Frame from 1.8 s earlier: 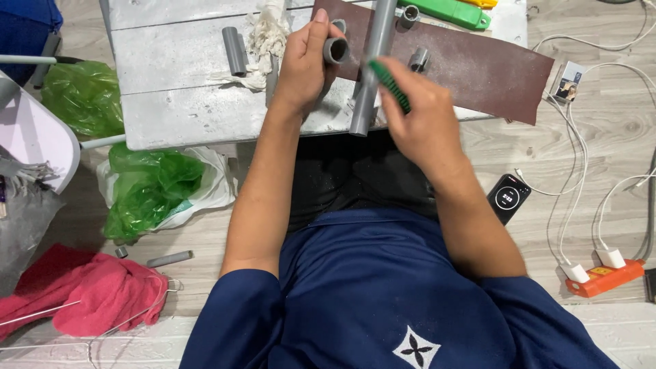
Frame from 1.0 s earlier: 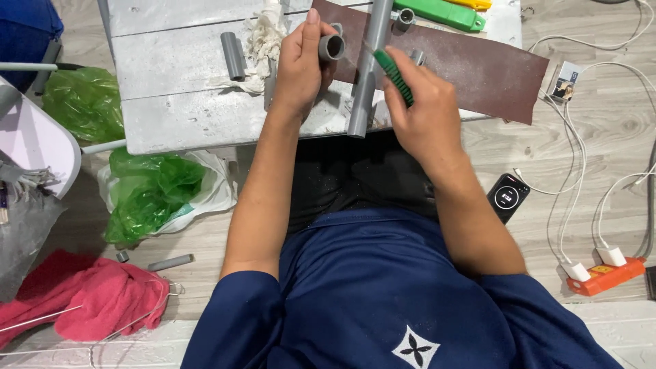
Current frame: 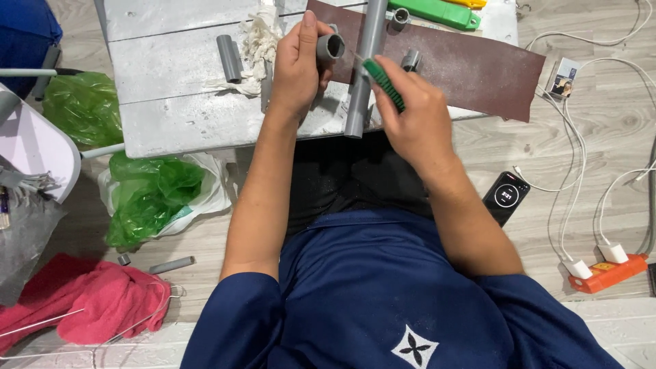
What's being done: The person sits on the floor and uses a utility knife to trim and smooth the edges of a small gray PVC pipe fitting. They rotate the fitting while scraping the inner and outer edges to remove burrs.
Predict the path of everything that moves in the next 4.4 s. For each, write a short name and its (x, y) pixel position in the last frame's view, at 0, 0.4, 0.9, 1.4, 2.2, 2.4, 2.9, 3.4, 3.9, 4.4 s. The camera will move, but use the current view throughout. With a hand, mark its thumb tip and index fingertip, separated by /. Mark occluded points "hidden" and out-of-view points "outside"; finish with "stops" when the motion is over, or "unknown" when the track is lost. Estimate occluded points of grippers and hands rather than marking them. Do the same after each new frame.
green utility knife: (381, 81) (384, 80) (376, 87) (386, 77) (380, 82) (371, 92) (370, 94) (378, 91) (387, 83) (374, 89)
right hand: (374, 90)/(373, 58) (378, 88)/(377, 56) (370, 93)/(367, 60) (379, 90)/(372, 60) (371, 90)/(363, 64) (365, 98)/(359, 69) (366, 99)/(358, 71) (373, 96)/(365, 67) (378, 93)/(373, 63) (368, 99)/(364, 66)

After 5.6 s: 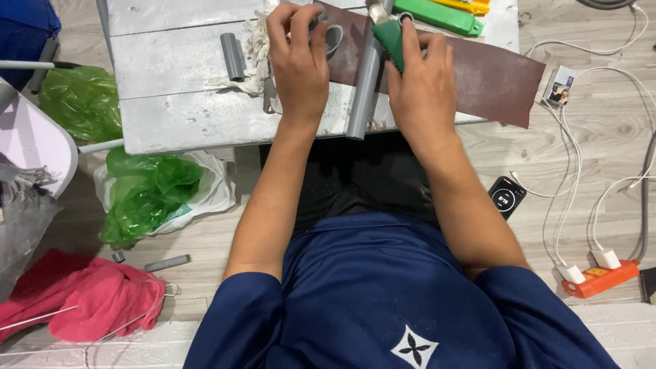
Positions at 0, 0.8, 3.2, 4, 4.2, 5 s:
green utility knife: (387, 37) (372, 49) (421, 63) (391, 62) stops
angle-cut gray PVC fitting: (333, 38) (333, 38) (339, 46) (333, 23) (338, 32) (336, 32)
long gray PVC pipe: (368, 68) (350, 67) (372, 72) stops
left hand: (320, 23)/(319, 13) (316, 29)/(317, 15) (345, 42)/(331, 19) (326, 32)/outside (330, 37)/(320, 4) (347, 46)/(312, 5)
right hand: (391, 65)/(406, 23) (382, 73)/(389, 34) (412, 63)/(414, 50) (388, 77)/(394, 48) (385, 79)/(393, 51) (387, 77)/(398, 47)

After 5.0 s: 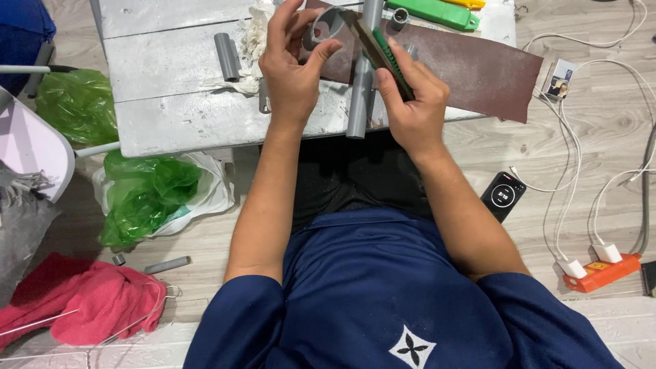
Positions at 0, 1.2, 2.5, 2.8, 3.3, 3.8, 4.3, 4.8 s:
green utility knife: (383, 56) (386, 62) (387, 57) (386, 57) (385, 59) (380, 66) (370, 68) (370, 67)
left hand: (340, 42)/(302, 1) (345, 44)/(312, 7) (336, 40)/(297, 7) (334, 40)/(297, 8) (333, 38)/(300, 9) (329, 36)/(296, 3) (337, 47)/(305, 15) (333, 45)/(302, 15)
right hand: (381, 72)/(391, 42) (384, 80)/(396, 49) (385, 73)/(397, 43) (384, 73)/(398, 42) (381, 74)/(395, 44) (377, 81)/(388, 51) (371, 82)/(377, 53) (371, 81)/(379, 53)

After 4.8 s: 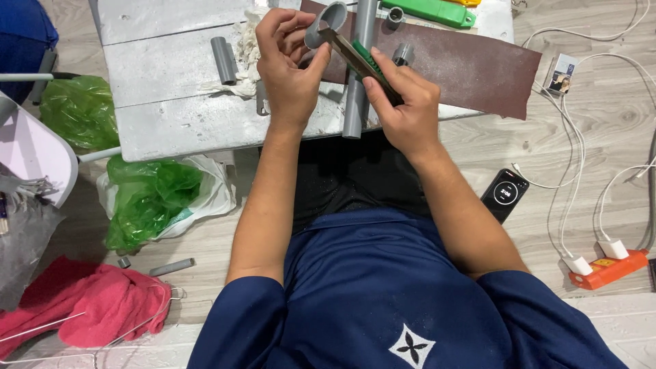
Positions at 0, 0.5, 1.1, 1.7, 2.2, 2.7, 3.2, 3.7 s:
green utility knife: (366, 66) (367, 66) (370, 64) (370, 65) (371, 64) (376, 61) (380, 60) (383, 34)
left hand: (328, 45)/(295, 15) (328, 42)/(296, 15) (331, 42)/(295, 15) (330, 42)/(297, 17) (332, 41)/(299, 17) (329, 39)/(295, 15) (317, 38)/(276, 8) (323, 38)/(317, 17)
right hand: (367, 80)/(374, 51) (368, 78)/(375, 52) (370, 78)/(379, 51) (369, 79)/(379, 53) (370, 79)/(379, 52) (374, 77)/(385, 48) (375, 75)/(387, 46) (375, 59)/(376, 32)

